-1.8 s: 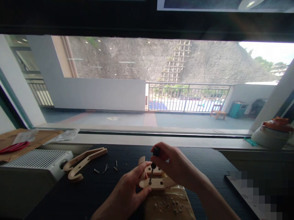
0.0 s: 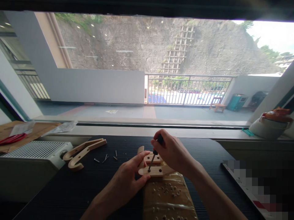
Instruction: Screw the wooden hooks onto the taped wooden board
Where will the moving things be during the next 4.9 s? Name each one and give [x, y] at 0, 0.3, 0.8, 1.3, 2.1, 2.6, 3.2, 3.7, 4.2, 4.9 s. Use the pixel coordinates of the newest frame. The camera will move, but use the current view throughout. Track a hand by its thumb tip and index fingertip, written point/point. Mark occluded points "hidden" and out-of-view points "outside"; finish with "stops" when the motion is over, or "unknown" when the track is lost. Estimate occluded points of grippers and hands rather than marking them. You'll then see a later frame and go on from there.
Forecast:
black-handled screwdriver: [155, 152] [155, 152] [155, 153] [153, 154] [151, 157] [151, 157] [151, 156] [150, 158] [151, 157] [153, 155]
right hand: [154, 141]/[156, 142] [153, 144]/[155, 142] [153, 145]/[154, 145] [152, 145]/[153, 145] [149, 149]/[150, 151] [148, 148]/[149, 150] [149, 149]/[150, 150] [148, 149]/[149, 152] [150, 150]/[150, 151] [151, 148]/[152, 146]

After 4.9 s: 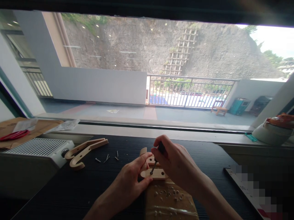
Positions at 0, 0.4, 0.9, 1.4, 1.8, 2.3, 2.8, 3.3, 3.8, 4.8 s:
left hand: [150, 177]/[153, 154] [151, 177]/[154, 159] [150, 177]/[153, 154] [148, 178]/[154, 159] [149, 179]/[154, 160] [150, 178]/[154, 157] [149, 178]/[153, 156] stops
right hand: [155, 150]/[156, 149] [152, 152]/[151, 150] [155, 150]/[154, 143] [154, 152]/[153, 148] [153, 155]/[149, 148] [152, 154]/[149, 146] [156, 153]/[154, 147] [157, 152]/[157, 148] [155, 151]/[159, 151] [155, 151]/[155, 149]

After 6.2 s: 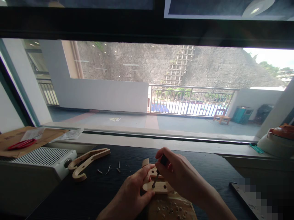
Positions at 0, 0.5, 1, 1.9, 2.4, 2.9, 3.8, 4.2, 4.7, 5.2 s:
black-handled screwdriver: [159, 169] [159, 169] [158, 168] [160, 169] [160, 167] [173, 187] [160, 196] [158, 196] [171, 184] [160, 176]
right hand: [159, 164]/[157, 160] [159, 165]/[156, 158] [158, 165]/[157, 159] [160, 167]/[160, 160] [159, 160]/[162, 157] [176, 188]/[174, 188] [164, 217]/[154, 198] [162, 216]/[153, 201] [173, 191]/[167, 185] [164, 180]/[158, 181]

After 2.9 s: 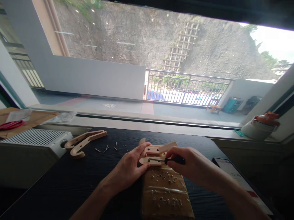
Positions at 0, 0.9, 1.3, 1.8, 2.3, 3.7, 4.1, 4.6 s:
black-handled screwdriver: [167, 160] [155, 168] [153, 168] [166, 157] [157, 151] [152, 146] [151, 145] [157, 143]
left hand: [148, 164]/[152, 143] [147, 164]/[151, 143] [147, 164]/[151, 144] [146, 164]/[151, 146] [145, 166]/[152, 146] [147, 164]/[149, 155] [149, 164]/[152, 154] [149, 162]/[153, 149]
right hand: [170, 160]/[168, 161] [158, 182]/[150, 169] [156, 181]/[148, 171] [167, 162]/[162, 158] [160, 154]/[154, 155] [152, 143]/[152, 144] [151, 139]/[147, 134] [157, 136]/[155, 133]

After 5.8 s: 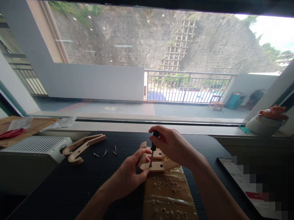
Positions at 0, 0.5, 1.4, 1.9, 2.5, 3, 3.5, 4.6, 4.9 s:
right hand: [152, 137]/[149, 134] [153, 139]/[154, 139] [153, 142]/[153, 142] [154, 142]/[155, 142] [152, 144]/[155, 144] [154, 142]/[156, 143] [153, 143]/[156, 144] [149, 142]/[154, 146] [150, 142]/[154, 147]

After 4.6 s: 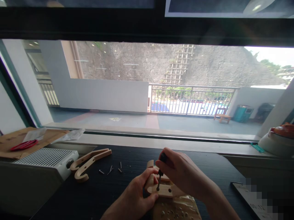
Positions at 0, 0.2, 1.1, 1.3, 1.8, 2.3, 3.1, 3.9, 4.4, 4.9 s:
right hand: [159, 162]/[163, 167] [160, 163]/[163, 168] [162, 162]/[169, 167] [162, 158]/[171, 164] [162, 159]/[168, 162] [162, 161]/[168, 163] [164, 165]/[164, 165] [164, 163]/[165, 163] [165, 161]/[166, 163] [165, 160]/[164, 161]

